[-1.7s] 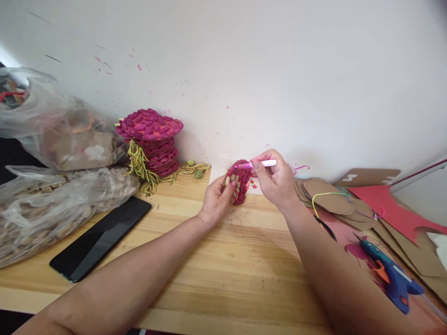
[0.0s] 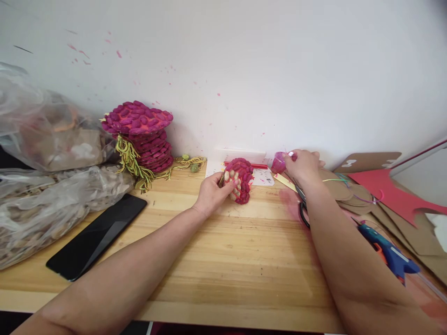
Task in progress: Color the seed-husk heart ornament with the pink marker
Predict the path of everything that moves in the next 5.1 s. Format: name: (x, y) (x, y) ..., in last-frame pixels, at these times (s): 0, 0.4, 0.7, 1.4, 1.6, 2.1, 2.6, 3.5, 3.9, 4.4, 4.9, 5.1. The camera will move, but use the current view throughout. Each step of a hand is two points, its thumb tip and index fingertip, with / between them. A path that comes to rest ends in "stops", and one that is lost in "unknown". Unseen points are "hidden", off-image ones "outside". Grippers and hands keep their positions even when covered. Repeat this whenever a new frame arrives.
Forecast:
magenta seed-husk heart ornament: (239, 180) (240, 180) (238, 182) (246, 195) (251, 201) (255, 207) stops
pink and white marker: (288, 155) (289, 154) (289, 156) (276, 156) (273, 175) (276, 186) (270, 191) (268, 194) stops
left hand: (240, 181)/(233, 184) (239, 179)/(233, 183) (230, 170)/(229, 187) (240, 180)/(240, 187) (244, 184)/(241, 195) (247, 186)/(241, 203) (251, 193)/(246, 203) (252, 194)/(245, 203) (249, 192)/(243, 200) (249, 194)/(240, 202) (250, 196)/(243, 200) (250, 196)/(243, 200)
right hand: (284, 154)/(287, 160) (284, 154)/(286, 159) (284, 153)/(286, 160) (288, 140)/(283, 154) (278, 161)/(283, 172) (276, 178)/(277, 185) (267, 188)/(267, 190) (264, 191)/(264, 194) stops

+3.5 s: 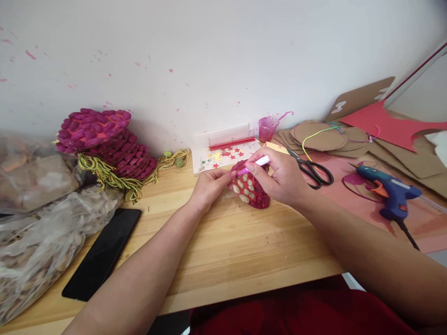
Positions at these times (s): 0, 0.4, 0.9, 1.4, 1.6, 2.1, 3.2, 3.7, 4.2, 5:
magenta seed-husk heart ornament: (249, 186) (249, 186) (248, 186) (248, 186) (248, 184) (248, 184) (245, 173) stops
left hand: (240, 171)/(237, 181) (237, 170)/(234, 180) (238, 172)/(232, 183) (239, 173)/(234, 180) (239, 173)/(234, 180) (237, 173)/(234, 184) (236, 171)/(224, 186) (234, 165)/(222, 183) (237, 178)/(236, 182) (242, 177)/(240, 179)
right hand: (249, 164)/(250, 167) (249, 164)/(252, 168) (249, 165)/(253, 169) (249, 166)/(253, 170) (250, 166)/(253, 169) (250, 165)/(252, 168) (251, 159)/(253, 163) stops

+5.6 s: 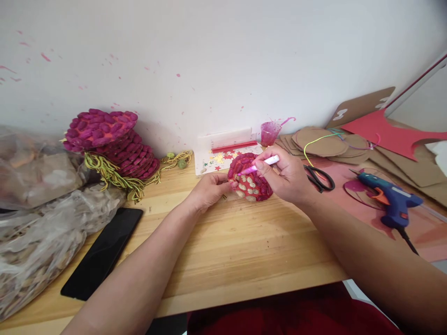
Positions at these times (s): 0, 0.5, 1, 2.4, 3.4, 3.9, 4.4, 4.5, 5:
magenta seed-husk heart ornament: (249, 179) (248, 179) (245, 178) (242, 177) (241, 177) (244, 178) (241, 174) (241, 174) (241, 168)
pink and white marker: (261, 165) (256, 168) (254, 172) (251, 174) (252, 173) (250, 173) (250, 175) (251, 175) (254, 169)
left hand: (245, 183)/(245, 183) (243, 183)/(244, 183) (239, 178)/(239, 183) (238, 182)/(239, 181) (238, 181)/(238, 181) (240, 182)/(244, 178) (241, 181)/(244, 179) (241, 181)/(244, 178) (238, 177)/(237, 175)
right hand: (256, 163)/(257, 166) (256, 164)/(257, 168) (250, 170)/(252, 174) (247, 175)/(250, 177) (246, 175)/(249, 176) (247, 174)/(248, 175) (245, 176)/(246, 179) (246, 175)/(248, 178) (251, 167)/(251, 169)

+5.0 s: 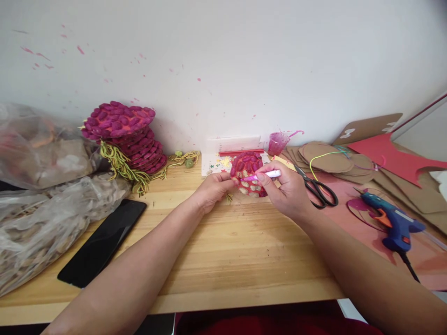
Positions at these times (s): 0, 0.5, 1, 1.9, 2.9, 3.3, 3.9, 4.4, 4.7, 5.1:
magenta seed-husk heart ornament: (248, 174) (247, 168) (247, 169) (250, 178) (246, 187) (247, 187) (248, 187) (247, 182) (247, 182) (243, 178)
pink and white marker: (261, 176) (263, 175) (263, 174) (263, 172) (262, 173) (264, 171) (263, 172) (301, 124) (285, 132) (283, 133)
right hand: (259, 174)/(259, 176) (261, 174)/(260, 176) (260, 173)/(259, 174) (261, 171)/(259, 173) (262, 173)/(260, 171) (264, 172)/(261, 170) (262, 170)/(260, 170) (298, 121)/(301, 124) (280, 135)/(282, 135) (277, 134)/(281, 135)

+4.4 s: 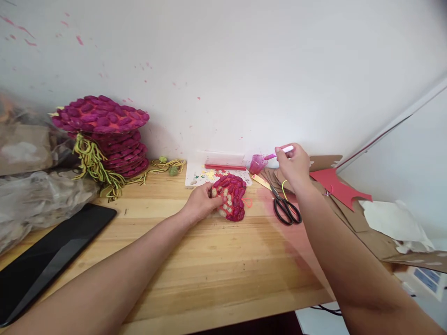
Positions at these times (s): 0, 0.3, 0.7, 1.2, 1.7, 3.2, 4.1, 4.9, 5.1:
magenta seed-husk heart ornament: (230, 196) (230, 197) (227, 192) (227, 185) (230, 187) stops
pink and white marker: (278, 153) (265, 156) (264, 156) (267, 153) (255, 170) (243, 188) (247, 184) stops
left hand: (230, 200)/(225, 193) (228, 200)/(224, 193) (227, 195)/(222, 188) (225, 191)/(218, 192) (225, 194)/(219, 196) stops
right hand: (276, 150)/(278, 152) (261, 158)/(263, 158) (259, 157)/(261, 158) (264, 151)/(265, 155) (250, 163)/(256, 164) (237, 188)/(236, 188) (242, 184)/(241, 183) stops

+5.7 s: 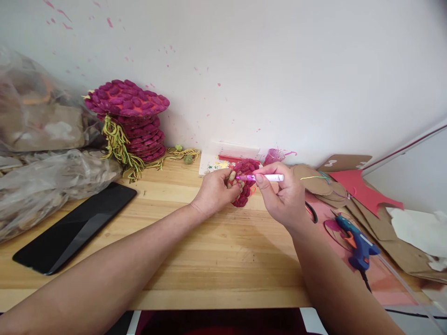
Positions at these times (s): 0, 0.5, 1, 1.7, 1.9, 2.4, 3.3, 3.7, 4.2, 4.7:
left hand: (240, 185)/(229, 187) (240, 185)/(230, 187) (240, 185)/(233, 188) (240, 185)/(230, 188) (240, 185)/(231, 187) (240, 186)/(232, 187) (252, 181)/(245, 180) stops

